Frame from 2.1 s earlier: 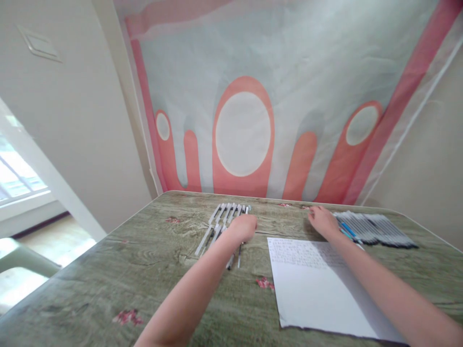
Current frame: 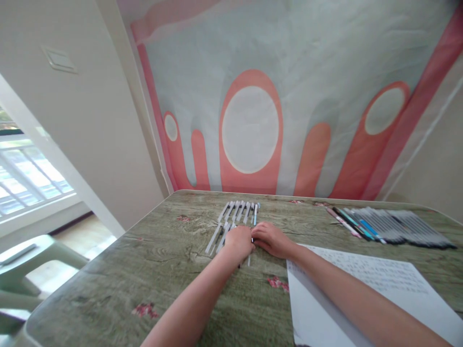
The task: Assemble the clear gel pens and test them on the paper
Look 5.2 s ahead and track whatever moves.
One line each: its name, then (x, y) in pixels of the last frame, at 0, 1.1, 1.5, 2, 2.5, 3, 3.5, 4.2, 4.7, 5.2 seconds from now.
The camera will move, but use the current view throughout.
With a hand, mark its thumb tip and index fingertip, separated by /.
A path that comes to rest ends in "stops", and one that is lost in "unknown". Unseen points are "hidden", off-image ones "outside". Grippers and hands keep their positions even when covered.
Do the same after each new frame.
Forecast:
clear gel pen with black grip: (245, 251) (254, 252) (259, 239) (265, 233) (265, 229) stops
thin pen refill: hidden hidden (275, 232) (275, 232) (280, 217) (282, 217) (283, 213) hidden hidden hidden
left hand: (252, 248)/(249, 239) (255, 255)/(251, 236) (259, 242)/(258, 237) (265, 237)/(267, 235) (264, 232)/(267, 230) stops
right hand: (257, 243)/(251, 241) (263, 230)/(257, 227) (276, 213)/(275, 213) (272, 218)/(269, 220) (296, 204)/(294, 206) (296, 204)/(294, 207) (291, 204)/(290, 207) (283, 210)/(281, 209) (278, 214)/(276, 215) (276, 216)/(275, 220)

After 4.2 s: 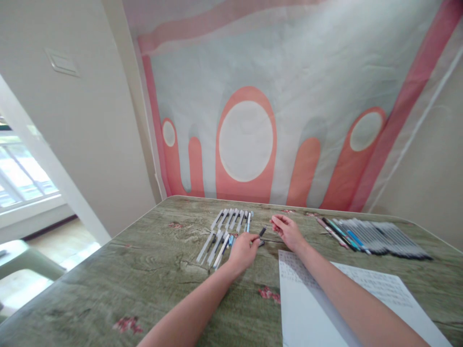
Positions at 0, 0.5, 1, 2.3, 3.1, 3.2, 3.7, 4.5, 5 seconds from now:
clear gel pen with black grip: (258, 238) (258, 238) (258, 237) (257, 237) (257, 237) (257, 237) (269, 234) (327, 248) (368, 272)
left hand: (258, 242)/(261, 240) (258, 241)/(260, 239) (258, 241)/(260, 239) (257, 241)/(257, 237) (258, 241)/(257, 239) (258, 241)/(257, 238) (275, 251)/(270, 240) (313, 335)/(309, 281) (314, 330)/(308, 280)
right hand: (276, 219)/(274, 218) (271, 223)/(269, 224) (268, 224)/(268, 229) (267, 226)/(263, 226) (267, 226)/(263, 227) (267, 226)/(264, 228) (269, 228)/(265, 220) (307, 246)/(309, 250) (348, 270)/(352, 278)

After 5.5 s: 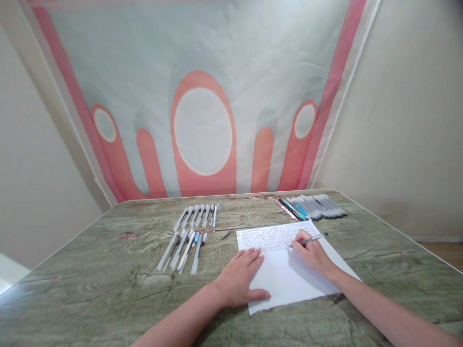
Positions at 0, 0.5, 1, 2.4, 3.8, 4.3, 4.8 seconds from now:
clear gel pen with black grip: (307, 241) (309, 241) (308, 241) (245, 237) (242, 244) stops
dark pen cap: (226, 235) (226, 235) (226, 235) hidden (232, 225) stops
right hand: (296, 242)/(299, 247) (296, 242)/(299, 247) (296, 242)/(300, 246) (243, 235)/(241, 229) (241, 241)/(237, 238) (242, 243)/(237, 245) (242, 241)/(237, 244)

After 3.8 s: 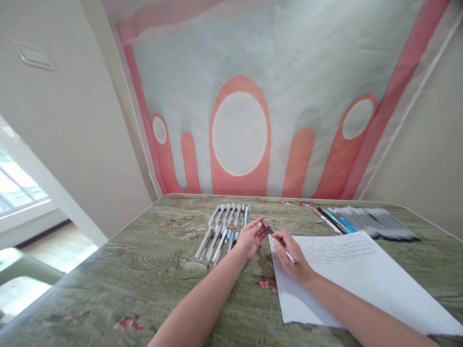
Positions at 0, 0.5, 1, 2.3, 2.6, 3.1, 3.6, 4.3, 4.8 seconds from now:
clear gel pen with black grip: (283, 247) (282, 247) (284, 246) (316, 214) (320, 213) (319, 215) stops
clear gel pen with frosted grip: (231, 243) (231, 243) (231, 243) (231, 243) (231, 243) (231, 243) (231, 243) (230, 254) (241, 253)
sheet of paper with handwriting: (344, 277) (344, 277) (344, 277) (335, 278) (333, 279) (329, 279) (339, 278) stops
left hand: (262, 225)/(263, 220) (263, 224)/(266, 219) (263, 223)/(266, 218) (302, 286)/(292, 252) (301, 287)/(292, 253) (304, 290)/(294, 258) (299, 285)/(294, 261) (235, 251)/(235, 240) (245, 247)/(244, 236)
right hand: (276, 243)/(272, 240) (277, 246)/(272, 247) (277, 244)/(271, 246) (317, 222)/(312, 221) (320, 219)/(319, 221) (313, 219)/(313, 220) (268, 220)/(265, 221) (267, 223)/(265, 225) (256, 236)/(249, 234)

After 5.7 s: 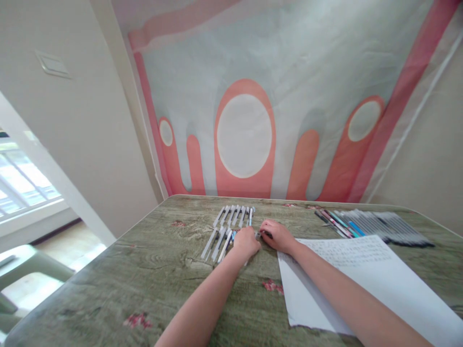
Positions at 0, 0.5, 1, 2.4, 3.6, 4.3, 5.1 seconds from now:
clear gel pen with frosted grip: (254, 246) (256, 238) (254, 225) (255, 224) (252, 220) stops
left hand: (253, 244)/(253, 238) (261, 231)/(263, 229) (261, 222)/(261, 224) (245, 217)/(249, 218) stops
right hand: (265, 234)/(261, 235) (262, 227)/(261, 230) (267, 219)/(265, 222) (267, 216)/(266, 220) (270, 217)/(267, 216) (270, 217)/(267, 219) (270, 217)/(268, 224)

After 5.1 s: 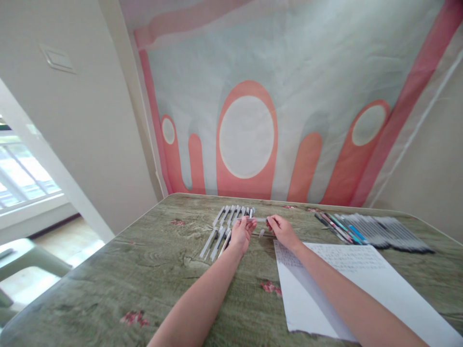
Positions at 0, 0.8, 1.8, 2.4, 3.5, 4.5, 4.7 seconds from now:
clear gel pen with frosted grip: (254, 220) (254, 221) (254, 221) (254, 220) (256, 218) (280, 210) (295, 201)
left hand: (245, 217)/(247, 218) (245, 217)/(246, 219) (246, 216)/(248, 218) (246, 216)/(248, 217) (249, 216)/(250, 217) (286, 241)/(286, 231) (305, 290)/(305, 250)
right hand: (270, 219)/(268, 225) (269, 222)/(267, 227) (270, 219)/(269, 226) (272, 218)/(270, 224) (274, 216)/(272, 225) (284, 206)/(270, 208) (294, 196)/(285, 198)

